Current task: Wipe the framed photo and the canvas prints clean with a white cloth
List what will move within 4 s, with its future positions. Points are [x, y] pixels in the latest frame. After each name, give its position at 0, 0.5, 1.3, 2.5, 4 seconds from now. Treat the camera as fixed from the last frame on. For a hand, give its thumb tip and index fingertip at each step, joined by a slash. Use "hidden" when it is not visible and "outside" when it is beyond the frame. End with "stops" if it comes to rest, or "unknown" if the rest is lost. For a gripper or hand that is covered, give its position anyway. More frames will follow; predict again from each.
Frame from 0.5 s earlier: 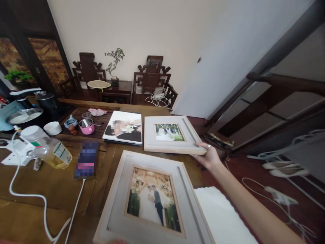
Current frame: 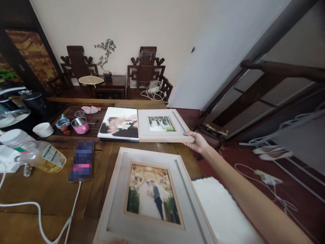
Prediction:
framed wedding photo with golden arch: hidden [151, 197] [161, 214] [156, 192] [155, 194]
white cloth: [223, 211] [223, 211] [250, 194] [189, 163] [197, 222]
right hand: [184, 136]/[183, 131] [206, 160]/[203, 148] [249, 219]/[246, 204] [195, 183]/[180, 165] outside

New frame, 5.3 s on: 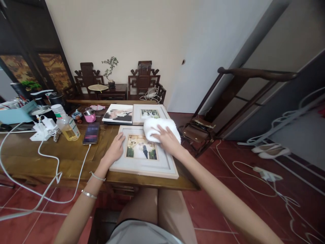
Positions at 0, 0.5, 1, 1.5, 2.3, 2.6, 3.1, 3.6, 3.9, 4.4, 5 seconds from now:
white cloth: [160, 129] [165, 163] [161, 129] [162, 147] [156, 154] [159, 125] [159, 155] [167, 153] [156, 127] [142, 151] [139, 117]
left hand: [120, 145]/[127, 137] [120, 145]/[127, 137] [121, 144]/[129, 137] [125, 142]/[129, 137] [125, 142]/[129, 137] [124, 142]/[129, 137] [123, 142]/[128, 136] [122, 143]/[128, 136] [125, 140]/[127, 134] [124, 136]/[126, 132] [121, 145]/[130, 138]
right hand: [165, 143]/[150, 138] [175, 181]/[151, 173] [162, 141]/[150, 136] [169, 162]/[151, 152] [162, 170]/[144, 162] [157, 136]/[147, 130] [160, 173]/[142, 166] [173, 170]/[154, 164] [152, 139]/[143, 133] [148, 166]/[130, 164] [141, 132]/[131, 126]

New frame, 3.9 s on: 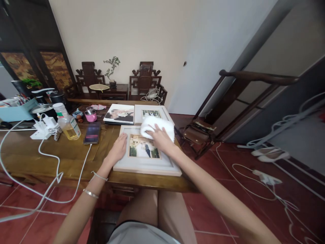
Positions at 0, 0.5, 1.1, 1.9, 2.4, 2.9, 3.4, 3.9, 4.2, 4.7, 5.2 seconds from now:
white cloth: [157, 127] [143, 151] [141, 117] [172, 155] [159, 129] [164, 148] [165, 148] [146, 157] [170, 155] [162, 135] [161, 139]
right hand: [153, 140]/[144, 133] [149, 167]/[131, 165] [142, 132]/[132, 126] [186, 165]/[162, 159] [159, 141]/[149, 135] [170, 164]/[153, 153] [170, 162]/[154, 156] [145, 176]/[133, 169] [181, 174]/[164, 167] [163, 148]/[152, 143] [162, 153]/[149, 143]

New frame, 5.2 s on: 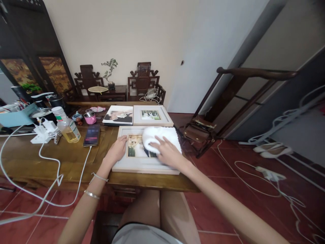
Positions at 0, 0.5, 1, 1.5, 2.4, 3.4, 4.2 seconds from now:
white cloth: [160, 139] [165, 159] [160, 126] [160, 162] [151, 153] [161, 161] [136, 128]
right hand: [162, 153]/[149, 143] [170, 171]/[150, 167] [158, 139]/[148, 132] [170, 178]/[146, 176] [162, 166]/[141, 167] [167, 184]/[146, 174] [138, 137]/[129, 135]

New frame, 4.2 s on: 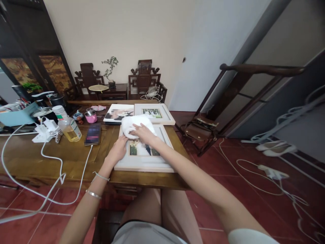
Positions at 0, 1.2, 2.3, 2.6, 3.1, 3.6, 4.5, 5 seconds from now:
white cloth: [137, 126] [161, 127] [162, 139] [161, 156] [159, 131] [159, 147] [161, 151] [151, 127]
right hand: [139, 136]/[130, 134] [160, 138]/[150, 132] [163, 153]/[151, 148] [170, 176]/[151, 167] [157, 142]/[148, 136] [159, 162]/[145, 153] [175, 168]/[149, 163] [155, 137]/[141, 133]

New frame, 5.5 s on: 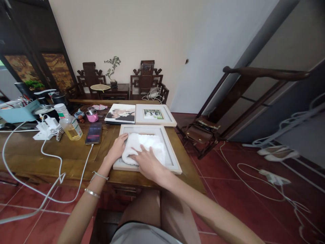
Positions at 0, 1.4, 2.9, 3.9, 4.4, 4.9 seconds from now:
white cloth: [143, 148] [138, 126] [165, 149] [159, 161] [152, 130] [152, 145]
right hand: [142, 164]/[128, 156] [139, 136]/[133, 133] [171, 164]/[152, 158] [167, 176]/[143, 172] [152, 143]/[140, 137] [156, 157]/[140, 153]

